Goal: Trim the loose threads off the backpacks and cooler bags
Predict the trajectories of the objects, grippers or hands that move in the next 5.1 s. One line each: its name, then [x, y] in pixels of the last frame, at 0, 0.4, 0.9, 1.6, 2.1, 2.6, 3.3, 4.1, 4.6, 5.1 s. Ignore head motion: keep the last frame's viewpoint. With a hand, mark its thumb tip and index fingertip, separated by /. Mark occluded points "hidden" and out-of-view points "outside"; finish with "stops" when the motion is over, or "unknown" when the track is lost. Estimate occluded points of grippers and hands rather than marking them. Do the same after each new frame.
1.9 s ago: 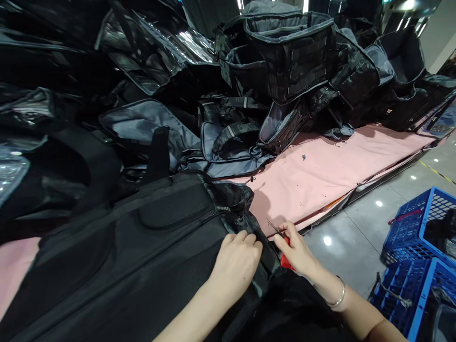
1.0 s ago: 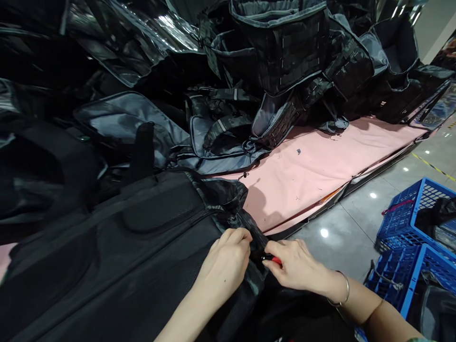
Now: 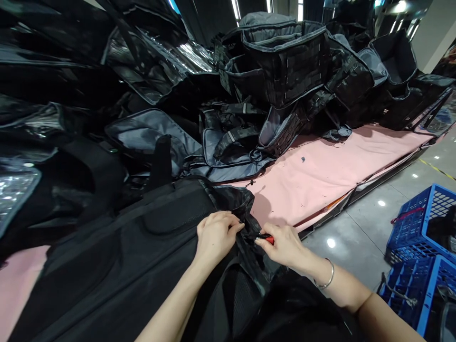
camouflage backpack with black back panel: [153, 276] [154, 275] [154, 274] [133, 332] [177, 310] [205, 284] [243, 249] [253, 248] [250, 251] [261, 254]
red-handled thread snips: [265, 238] [261, 236] [269, 240] [285, 255] hidden hidden [293, 258] [299, 264] [297, 270] [224, 205]
left hand: [242, 223]/[241, 230] [244, 224]/[243, 229] [245, 227]/[244, 231] [223, 260]/[228, 257] outside unknown
right hand: [258, 242]/[260, 236] [254, 240]/[255, 235] [267, 241]/[269, 239] [274, 254]/[278, 248] unknown

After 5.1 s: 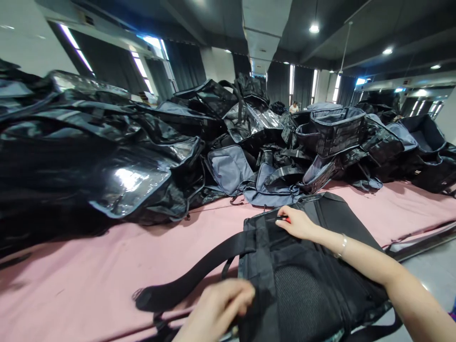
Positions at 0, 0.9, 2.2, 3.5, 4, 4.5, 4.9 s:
camouflage backpack with black back panel: [310, 271] [313, 274] [309, 272] [302, 264] [308, 267] [310, 256] [268, 238]
red-handled thread snips: [286, 219] [275, 228] [281, 217] [316, 206] [318, 203] [334, 186] [286, 214]
left hand: [251, 293]/[249, 310] [253, 232]/[254, 234] unknown
right hand: [278, 222]/[279, 217] [268, 232]/[270, 228] [275, 220]/[275, 217] [313, 208]/[312, 209] [315, 205]/[315, 206] [331, 190]/[328, 185] [283, 217]/[281, 216]

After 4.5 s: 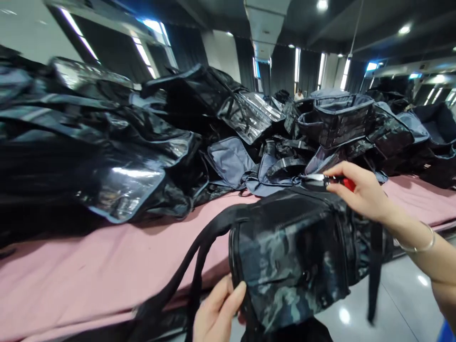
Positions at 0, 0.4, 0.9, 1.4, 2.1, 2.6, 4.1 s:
camouflage backpack with black back panel: [303, 252] [262, 231] [262, 232] [264, 232] [266, 231] [264, 235] [267, 228]
red-handled thread snips: [331, 181] [282, 208] [280, 212] [281, 212] [239, 250] [263, 224] [284, 212]
left hand: [241, 286]/[237, 310] [188, 250]/[180, 270] [186, 267]/[195, 254] [197, 260]/[201, 265] [187, 282]/[193, 275] [200, 272]/[202, 264] [240, 231]/[246, 233]
right hand: [329, 184]/[326, 179] [278, 211]/[276, 209] [275, 213]/[274, 210] [277, 214]/[276, 211] [233, 256]/[233, 254] [256, 225]/[254, 220] [280, 214]/[279, 210]

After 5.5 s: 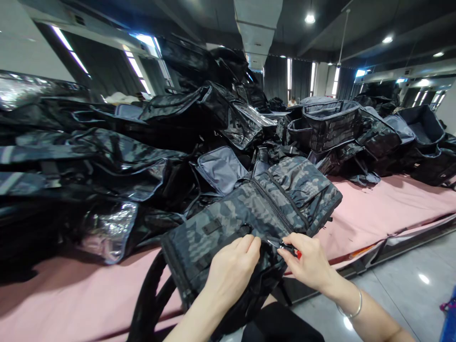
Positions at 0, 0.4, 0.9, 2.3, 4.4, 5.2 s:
camouflage backpack with black back panel: [251, 233] [253, 232] [251, 233] [254, 231] [250, 237] [272, 282]
red-handled thread snips: [288, 248] [287, 250] [283, 252] [283, 247] [286, 268] [277, 214]
left hand: [255, 246]/[258, 252] [248, 240]/[251, 236] [253, 245]/[257, 243] [259, 237]/[261, 238] [258, 327]/[254, 301] [191, 298]/[202, 291]
right hand: [282, 250]/[281, 248] [283, 252]/[283, 249] [277, 255]/[278, 251] [280, 250]/[282, 247] [290, 261]/[279, 255] [267, 212]/[262, 213]

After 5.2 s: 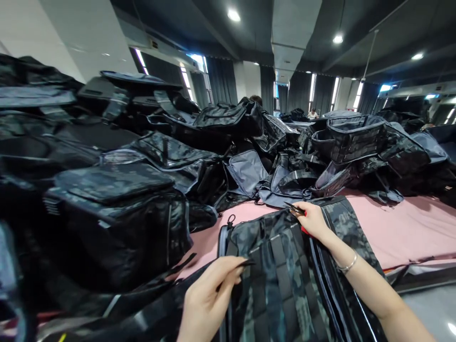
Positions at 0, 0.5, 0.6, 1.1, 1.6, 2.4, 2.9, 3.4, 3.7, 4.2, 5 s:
camouflage backpack with black back panel: [296, 276] [300, 277] [302, 277] [302, 279] [305, 280] [304, 281] [307, 279] [307, 279] [307, 279] [308, 279] [308, 271]
red-handled thread snips: [301, 215] [277, 263] [278, 263] [288, 283] [286, 286] [288, 287] [272, 280] [271, 277] [273, 274] [273, 274] [293, 248]
left hand: [233, 273]/[240, 269] [240, 275]/[251, 270] [239, 277]/[252, 272] [232, 293]/[244, 286] [235, 296]/[247, 288] [236, 296]/[247, 290] [238, 278]/[242, 290] [243, 282]/[245, 288] [240, 278]/[242, 287] [244, 283]/[247, 290] [263, 225]/[266, 226]
right hand: [293, 212]/[288, 212] [250, 270]/[252, 267] [249, 273]/[257, 271] [269, 270]/[267, 275] [262, 294]/[266, 294] [265, 286]/[270, 291] [266, 285]/[266, 272] [266, 284]/[265, 271] [269, 281]/[269, 268] [267, 281]/[268, 270] [288, 225]/[288, 229]

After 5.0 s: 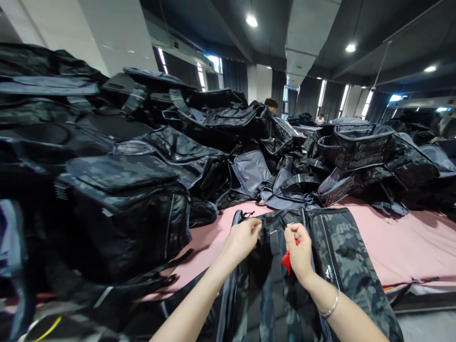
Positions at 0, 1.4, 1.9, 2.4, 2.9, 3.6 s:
red-handled thread snips: [290, 255] [288, 249] [288, 248] [288, 248] [280, 225] [271, 223]
left hand: [261, 227]/[264, 228] [262, 213]/[264, 218] [260, 213]/[261, 222] [265, 212]/[263, 221] [259, 214]/[259, 221] [257, 215]/[257, 222]
right hand: [286, 229]/[286, 234] [285, 223]/[284, 229] [285, 222]/[284, 228] [285, 222]/[284, 228] [275, 223]/[277, 225] [269, 223]/[273, 224]

